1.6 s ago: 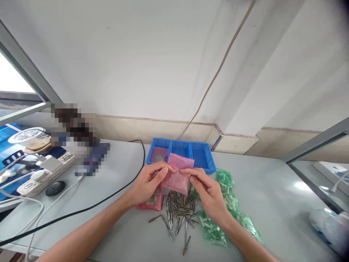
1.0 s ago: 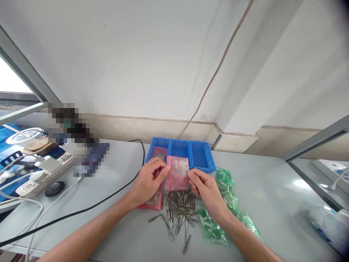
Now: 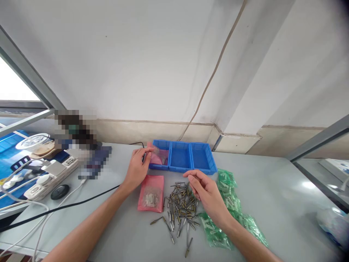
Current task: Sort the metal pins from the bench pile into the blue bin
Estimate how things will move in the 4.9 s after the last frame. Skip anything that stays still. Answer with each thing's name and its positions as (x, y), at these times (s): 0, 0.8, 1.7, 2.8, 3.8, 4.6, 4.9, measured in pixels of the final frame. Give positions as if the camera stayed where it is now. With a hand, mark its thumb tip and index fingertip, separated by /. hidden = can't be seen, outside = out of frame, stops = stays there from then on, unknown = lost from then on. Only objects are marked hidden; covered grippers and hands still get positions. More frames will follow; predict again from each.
pink plastic bag of small parts: (152, 194) (152, 194) (152, 194) (176, 173) (180, 183) (179, 185) (181, 187)
left hand: (150, 153)/(154, 150) (158, 158)/(161, 156) (159, 160)/(160, 159) (170, 176)/(171, 175) (169, 175)/(172, 162) (169, 175)/(171, 160) (173, 180)/(177, 178)
right hand: (188, 174)/(184, 178) (185, 178)/(180, 182) (170, 205)/(161, 201) (185, 178)/(181, 175) (188, 173)/(184, 179) (188, 179)/(190, 176) (194, 176)/(188, 180)

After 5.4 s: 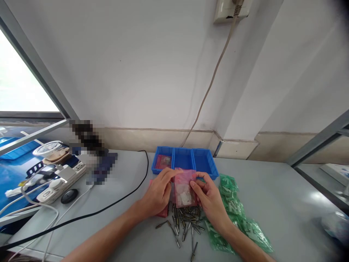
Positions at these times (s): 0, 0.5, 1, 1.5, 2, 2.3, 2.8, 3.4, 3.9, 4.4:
pink plastic bag of small parts: (185, 188) (181, 176) (186, 175) (183, 174) (183, 167) (162, 158) (165, 160) stops
pink plastic bag of small parts: (162, 211) (162, 211) (162, 211) (162, 211) (162, 211) (162, 211) (162, 211) (162, 211) (154, 203) (179, 181)
left hand: (171, 181)/(181, 171) (177, 178)/(177, 181) (169, 185)/(183, 176) (175, 177)/(175, 181) (170, 176)/(178, 173) (157, 160)/(159, 154) (163, 164)/(165, 159) (165, 167)/(166, 164) (164, 167)/(166, 165) (169, 177)/(175, 172)
right hand: (191, 180)/(192, 179) (190, 179)/(189, 181) (195, 176)/(193, 181) (194, 176)/(190, 181) (196, 174)/(192, 183) (196, 174)/(191, 183) (193, 177)/(189, 185) (172, 203)/(162, 200) (167, 202)/(161, 204) (182, 169)/(186, 171)

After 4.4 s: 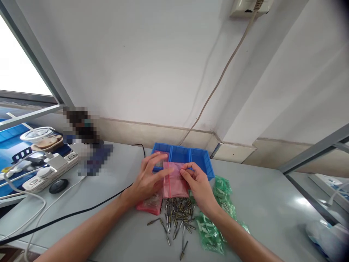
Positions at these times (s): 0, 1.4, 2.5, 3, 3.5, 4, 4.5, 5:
pink plastic bag of small parts: (176, 180) (184, 177) (185, 181) (180, 177) (178, 175) (182, 185) (183, 171) (179, 171)
left hand: (166, 175)/(173, 171) (170, 180)/(183, 176) (174, 189)/(179, 184) (166, 179)/(178, 174) (171, 175)/(169, 178) (171, 183)/(173, 186) (169, 189)/(173, 175) (160, 176)/(175, 171)
right hand: (180, 168)/(183, 171) (189, 176)/(191, 179) (192, 172)/(190, 173) (188, 172)/(185, 173) (185, 177)/(183, 178) (189, 175)/(186, 177) (185, 170)/(182, 171) (183, 170)/(182, 175)

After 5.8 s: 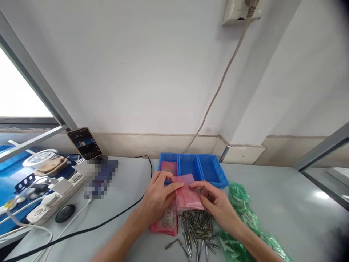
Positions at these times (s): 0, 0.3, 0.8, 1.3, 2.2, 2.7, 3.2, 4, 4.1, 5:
pink plastic bag of small parts: (188, 193) (197, 193) (205, 203) (203, 202) (205, 201) (195, 189) (199, 200) (196, 185) (197, 185) (172, 168)
left hand: (173, 187)/(183, 184) (188, 200)/(185, 199) (190, 206)/(195, 199) (183, 197)/(190, 189) (188, 202)/(195, 200) (180, 193)/(189, 181) (183, 191)/(185, 197) (175, 192)/(189, 184) (176, 192)/(190, 184) (165, 162)/(168, 161)
right hand: (196, 193)/(190, 187) (200, 186)/(198, 189) (205, 185)/(200, 188) (205, 187)/(203, 182) (205, 185)/(204, 195) (202, 191)/(197, 185) (201, 188)/(200, 193) (204, 185)/(200, 190) (202, 186)/(200, 188) (201, 187)/(197, 185)

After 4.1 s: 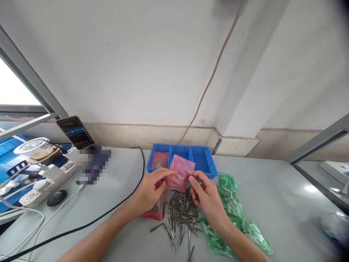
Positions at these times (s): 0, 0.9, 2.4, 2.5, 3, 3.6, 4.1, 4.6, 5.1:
pink plastic bag of small parts: (181, 173) (160, 157) stops
pink plastic bag of small parts: (155, 207) (155, 207) (155, 207) (149, 201) (148, 202) (176, 178) (180, 183) (181, 184) (177, 178)
left hand: (163, 181)/(178, 174) (155, 152)/(159, 152) (158, 166)/(160, 164) (159, 166)/(160, 164) (156, 163)/(158, 157) (169, 178)/(170, 180) (170, 181)/(173, 166) (170, 183)/(172, 186) (168, 177)/(169, 186)
right hand: (189, 175)/(188, 178) (188, 176)/(185, 174) (172, 207)/(162, 201) (172, 210)/(159, 202) (164, 221)/(154, 210) (188, 179)/(184, 175) (190, 178)/(184, 178) (191, 175)/(187, 172) (190, 181)/(186, 176)

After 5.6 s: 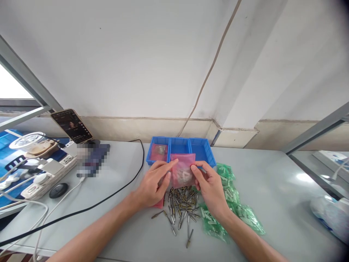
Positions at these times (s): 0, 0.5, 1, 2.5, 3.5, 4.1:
pink plastic bag of small parts: (183, 170) (177, 167) (181, 178) (182, 173) (178, 170) (177, 175)
left hand: (168, 175)/(178, 163) (172, 170)/(170, 174) (174, 181)/(175, 184) (172, 176)/(175, 177) (169, 171)/(174, 167) (168, 167)/(172, 171)
right hand: (192, 165)/(191, 168) (189, 167)/(187, 169) (191, 166)/(191, 174) (191, 166)/(190, 172) (188, 168)/(184, 167) (188, 167)/(187, 172)

